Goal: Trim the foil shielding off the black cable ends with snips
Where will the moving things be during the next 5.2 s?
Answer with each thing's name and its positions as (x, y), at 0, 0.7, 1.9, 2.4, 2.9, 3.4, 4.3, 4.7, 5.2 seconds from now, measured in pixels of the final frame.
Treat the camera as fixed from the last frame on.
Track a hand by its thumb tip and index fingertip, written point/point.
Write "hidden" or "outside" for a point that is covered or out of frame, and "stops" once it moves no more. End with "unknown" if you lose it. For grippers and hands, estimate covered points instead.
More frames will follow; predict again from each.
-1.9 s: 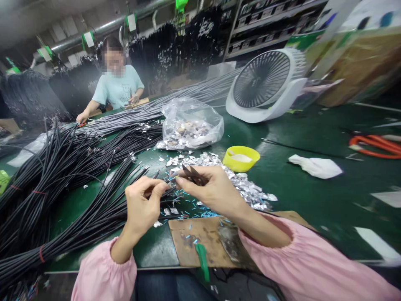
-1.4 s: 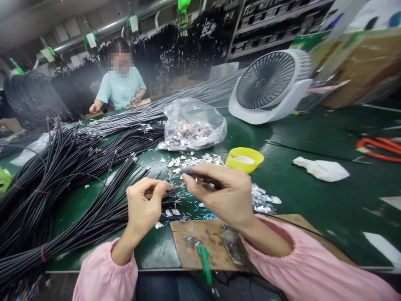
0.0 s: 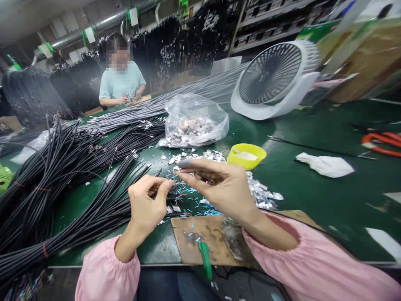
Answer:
dark metal snips: (207, 176) (207, 179) (195, 175) (196, 182) (190, 178) (194, 185) (203, 177) (197, 187) (200, 174)
black cable: hidden hidden (151, 182) (156, 191) (148, 188) (152, 191) (158, 193) (156, 195) (151, 188)
left hand: (170, 180)/(171, 187) (169, 180)/(171, 188) (160, 176)/(163, 177) (165, 183)/(167, 189) (162, 180)/(160, 184) (160, 181)/(160, 188) (165, 184)/(167, 194) (172, 187)/(171, 210) (167, 182)/(164, 186)
right hand: (180, 174)/(176, 168) (180, 177)/(174, 166) (176, 171)/(175, 177) (177, 178)/(176, 185) (173, 177)/(167, 167) (173, 179)/(164, 183) (177, 183)/(176, 184) (179, 182)/(172, 191) (189, 170)/(178, 169)

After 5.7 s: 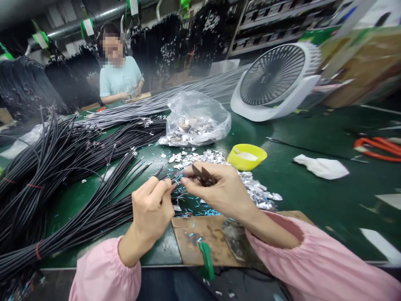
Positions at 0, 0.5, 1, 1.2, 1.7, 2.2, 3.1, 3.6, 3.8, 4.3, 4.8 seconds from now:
dark metal snips: (204, 176) (209, 186) (207, 176) (211, 176) (208, 177) (208, 173) (198, 169) (206, 176) (198, 200) (200, 183) (204, 186)
black cable: (163, 192) (158, 189) (163, 191) (166, 189) (159, 193) (159, 192) (157, 191) (156, 195) (158, 194) (151, 192) (156, 194)
left hand: (168, 183)/(173, 192) (182, 186)/(177, 195) (165, 185)/(170, 193) (165, 186)/(171, 192) (168, 185)/(169, 191) (167, 182)/(173, 192) (176, 187)/(174, 193) (174, 193)/(173, 204) (170, 191)/(168, 199) (157, 183)/(159, 190) (161, 184)/(162, 192)
right hand: (182, 177)/(187, 187) (184, 181)/(184, 185) (172, 185)/(184, 192) (178, 177)/(179, 179) (182, 173)/(183, 180) (182, 174)/(180, 177) (177, 170)/(187, 183) (179, 181)/(183, 188) (181, 187)/(178, 194) (182, 177)/(171, 175) (179, 177)/(170, 187)

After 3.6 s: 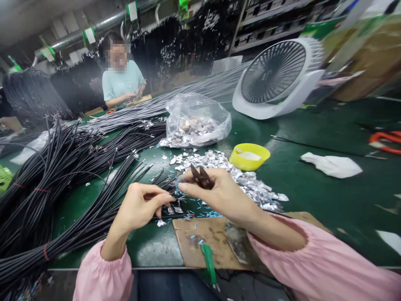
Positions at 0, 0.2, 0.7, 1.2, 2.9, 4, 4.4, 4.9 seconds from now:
dark metal snips: (202, 178) (195, 201) (196, 185) (199, 188) (237, 145) (205, 185) (204, 180) (207, 182)
left hand: (172, 195)/(172, 206) (169, 193)/(167, 201) (156, 186)/(157, 192) (159, 187)/(159, 194) (169, 186)/(168, 194) stops
right hand: (177, 183)/(181, 190) (179, 189)/(176, 196) (178, 180)/(168, 177) (175, 180)/(167, 190) (198, 148)/(198, 168) (187, 177)/(177, 181) (178, 176)/(180, 182) (185, 177)/(191, 191)

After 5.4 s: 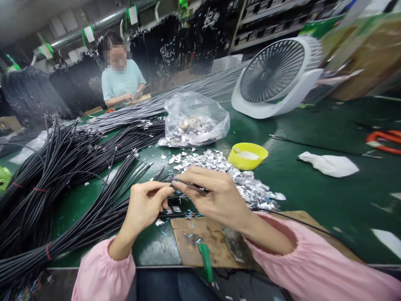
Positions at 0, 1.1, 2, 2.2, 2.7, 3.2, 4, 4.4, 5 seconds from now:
dark metal snips: (197, 189) (198, 185) (200, 190) (200, 189) (201, 189) (205, 182) (199, 198) (205, 185) (199, 176)
left hand: (175, 187)/(176, 196) (156, 187)/(158, 191) (157, 189)/(159, 187) (159, 188)/(161, 188) (156, 180)/(164, 201) (166, 187)/(171, 192) (177, 193)/(169, 201) (169, 189)/(167, 197) (172, 192)/(169, 198)
right hand: (178, 180)/(176, 190) (177, 179)/(167, 178) (174, 182)/(168, 190) (175, 181)/(167, 188) (176, 179)/(171, 187) (182, 183)/(186, 194) (200, 180)/(190, 186) (179, 180)/(179, 186) (183, 187)/(185, 191)

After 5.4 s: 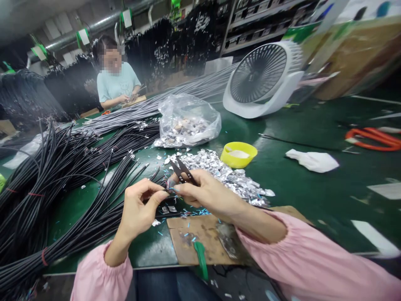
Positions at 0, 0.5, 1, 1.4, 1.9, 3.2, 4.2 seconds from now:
dark metal snips: (184, 174) (191, 185) (187, 188) (197, 183) (197, 179) (172, 160) (186, 179)
black cable: hidden hidden hidden hidden hidden (145, 172) (146, 185)
left hand: (167, 190)/(166, 198) (165, 185)/(166, 197) (162, 185)/(163, 194) (164, 187)/(165, 193) (166, 188)/(166, 194) (152, 168)/(155, 171) (157, 177)/(158, 180)
right hand: (174, 189)/(173, 191) (170, 187)/(179, 197) (172, 188)/(182, 202) (172, 184)/(178, 194) (170, 186)/(166, 178) (155, 159)/(168, 173) (167, 174)/(161, 175)

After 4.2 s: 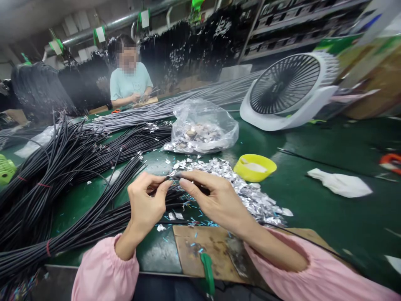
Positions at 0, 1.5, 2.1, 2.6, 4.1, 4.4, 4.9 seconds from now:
dark metal snips: (200, 186) (206, 178) (207, 197) (212, 186) (200, 180) (201, 192) (205, 194)
black cable: (156, 187) (159, 194) (162, 194) (161, 191) (162, 198) (169, 195) (166, 190)
left hand: (169, 180)/(170, 184) (171, 186)/(174, 193) (171, 183)/(174, 201) (174, 185)/(175, 191) (177, 191)/(174, 200) (169, 189)/(175, 195) (161, 186)/(168, 188)
right hand: (180, 179)/(173, 179) (179, 180)/(184, 186) (185, 188)/(178, 193) (187, 179)/(188, 185) (179, 186)/(189, 196) (173, 191)/(194, 199) (180, 186)/(174, 190)

